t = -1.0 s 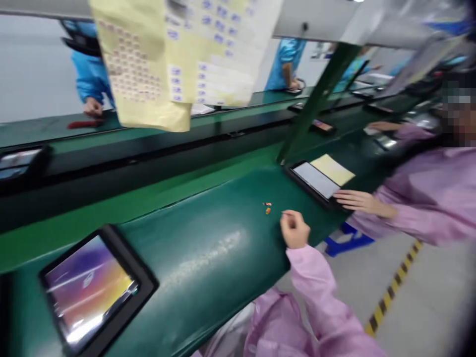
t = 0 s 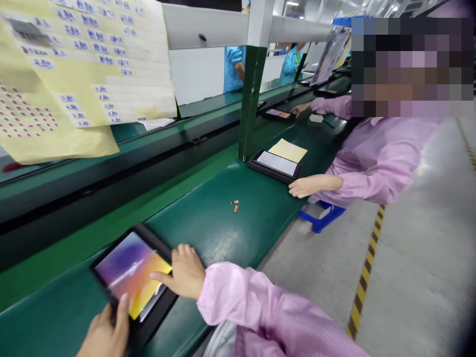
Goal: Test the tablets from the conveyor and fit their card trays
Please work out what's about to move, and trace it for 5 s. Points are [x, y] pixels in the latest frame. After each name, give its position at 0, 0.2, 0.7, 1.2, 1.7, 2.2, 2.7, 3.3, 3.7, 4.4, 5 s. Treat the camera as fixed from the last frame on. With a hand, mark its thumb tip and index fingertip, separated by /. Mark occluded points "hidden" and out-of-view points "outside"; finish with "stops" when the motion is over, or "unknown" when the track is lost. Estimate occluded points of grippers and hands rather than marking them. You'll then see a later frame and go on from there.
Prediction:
tablet in black folio case: [134, 278] [185, 253] [206, 242] [199, 242] [188, 240] [159, 267] [144, 275] [126, 271] [131, 266] [171, 239] [181, 229]
small orange test card: [236, 208] [236, 208] [236, 208] [236, 208] [236, 207] [214, 191] [169, 219] [168, 223] [169, 223] [166, 199] [163, 190]
left hand: [125, 297]/[124, 309] [172, 271]/[167, 276] [183, 234]/[174, 234] [153, 231]/[165, 222] [153, 212]/[162, 209] [186, 215]/[189, 215] [153, 222]/[156, 222] [147, 225]/[153, 227] [148, 224]/[154, 226] [130, 211]/[178, 204] [144, 205]/[179, 198]
right hand: [147, 278]/[173, 257] [198, 255]/[214, 248] [213, 230]/[212, 217] [217, 232]/[209, 213] [236, 208]/[239, 208] [213, 191]/[218, 184] [166, 220]/[170, 219] [163, 225]/[173, 228] [163, 226]/[175, 231] [209, 212]/[198, 198] [206, 211]/[196, 195]

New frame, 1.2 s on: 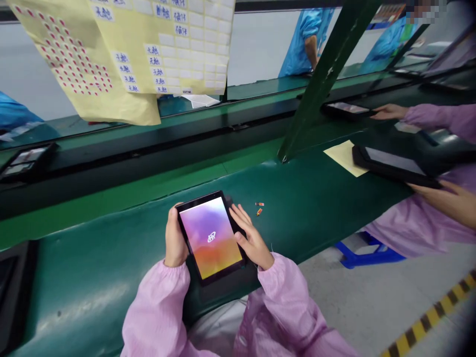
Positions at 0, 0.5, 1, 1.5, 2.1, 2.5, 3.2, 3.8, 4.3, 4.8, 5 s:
tablet in black folio case: [211, 239] [200, 238] [157, 275] [138, 279] [119, 271] [126, 266] [184, 229] [197, 217] [196, 218] [196, 220] [201, 218]
small orange test card: [260, 212] [259, 209] [242, 190] [186, 208] [185, 211] [187, 210] [191, 182] [191, 171] [188, 169] [190, 172] [192, 174]
left hand: [173, 209]/[186, 203] [175, 193]/[185, 192] [205, 210]/[208, 209] [170, 206]/[174, 208] [164, 208]/[169, 212] [165, 207]/[171, 211] [156, 185]/[201, 191] [172, 181]/[204, 184] [167, 181]/[200, 181] [171, 187]/[201, 186] [174, 190]/[203, 188]
right hand: [233, 233]/[229, 209] [259, 210]/[262, 211] [242, 193]/[249, 184] [183, 211]/[186, 211] [178, 214]/[188, 219] [179, 215]/[190, 222] [230, 212]/[222, 193] [227, 207]/[221, 187] [224, 274]/[240, 228] [225, 268]/[240, 225] [224, 262]/[240, 220]

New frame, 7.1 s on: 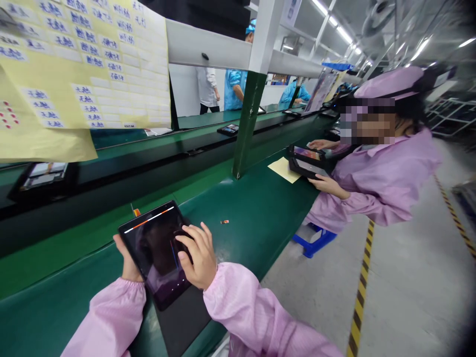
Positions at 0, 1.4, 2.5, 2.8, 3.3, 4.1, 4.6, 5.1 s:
left hand: [116, 237]/[143, 218] [119, 223]/[156, 218] [120, 223]/[151, 216] [122, 222]/[150, 213] [120, 222]/[151, 215] [116, 222]/[144, 217] [118, 222]/[143, 217] [116, 222]/[148, 218]
right hand: [179, 253]/[176, 238] [161, 300]/[157, 267] [166, 288]/[160, 260] [152, 273]/[151, 241] [163, 299]/[163, 265] [169, 293]/[166, 264] [156, 292]/[158, 256] [168, 312]/[167, 276]

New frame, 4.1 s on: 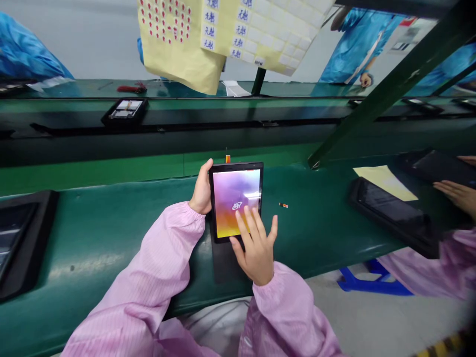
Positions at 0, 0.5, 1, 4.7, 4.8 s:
tablet in black folio case: [237, 204] [236, 204] [236, 205] hidden [195, 174]
small orange test card: [228, 159] [227, 159] [227, 159] hidden [113, 163]
right hand: [232, 235]/[237, 212] [221, 228]/[229, 202] [224, 248]/[230, 222] [170, 207]/[201, 154] [164, 214]/[199, 160]

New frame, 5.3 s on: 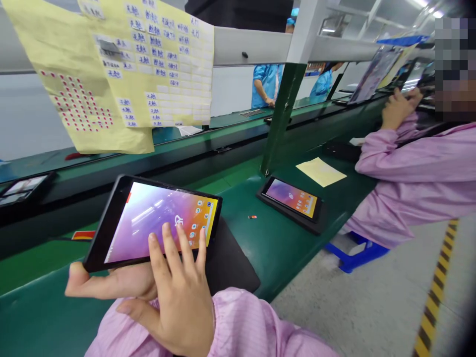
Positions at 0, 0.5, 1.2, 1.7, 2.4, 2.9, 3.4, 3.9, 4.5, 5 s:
tablet in black folio case: [158, 224] [173, 220] [173, 222] [181, 240] [187, 243] [191, 245] [195, 243] [214, 260] [197, 228] [185, 183]
small orange test card: [83, 236] [109, 222] [126, 204] [158, 195] [173, 209] [174, 211] [176, 200] [246, 240] [221, 233] [273, 209]
left hand: [74, 267]/[90, 277] [101, 244]/[116, 253] [111, 221]/[145, 205] [137, 203]/[167, 201] unknown

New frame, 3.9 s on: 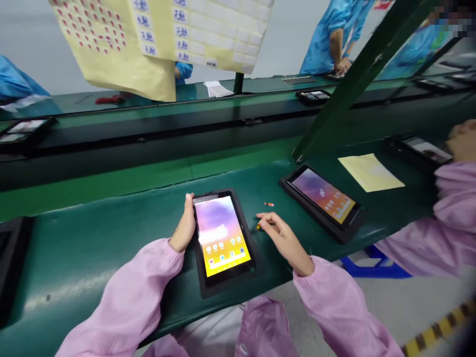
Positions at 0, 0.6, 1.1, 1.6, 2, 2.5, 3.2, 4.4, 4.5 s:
tablet in black folio case: [221, 237] [209, 200] [204, 150] [225, 150] stops
tablet in black folio case: [323, 197] [323, 197] [323, 197] [323, 195] [304, 221] [215, 235] [215, 235] [210, 257] [208, 258]
small orange test card: [259, 226] [233, 212] [298, 201] [355, 192] [349, 238] [232, 230] [228, 217] [187, 248] [187, 249]
left hand: [190, 195]/[196, 192] [210, 245]/[191, 209] [209, 168]/[189, 149] unknown
right hand: [262, 220]/[264, 227] [233, 209]/[236, 213] [278, 150]/[277, 155] [361, 187]/[356, 193] [356, 235]/[349, 240] [234, 226]/[235, 229] [231, 214]/[230, 218] [198, 247]/[190, 251] [196, 249]/[192, 251]

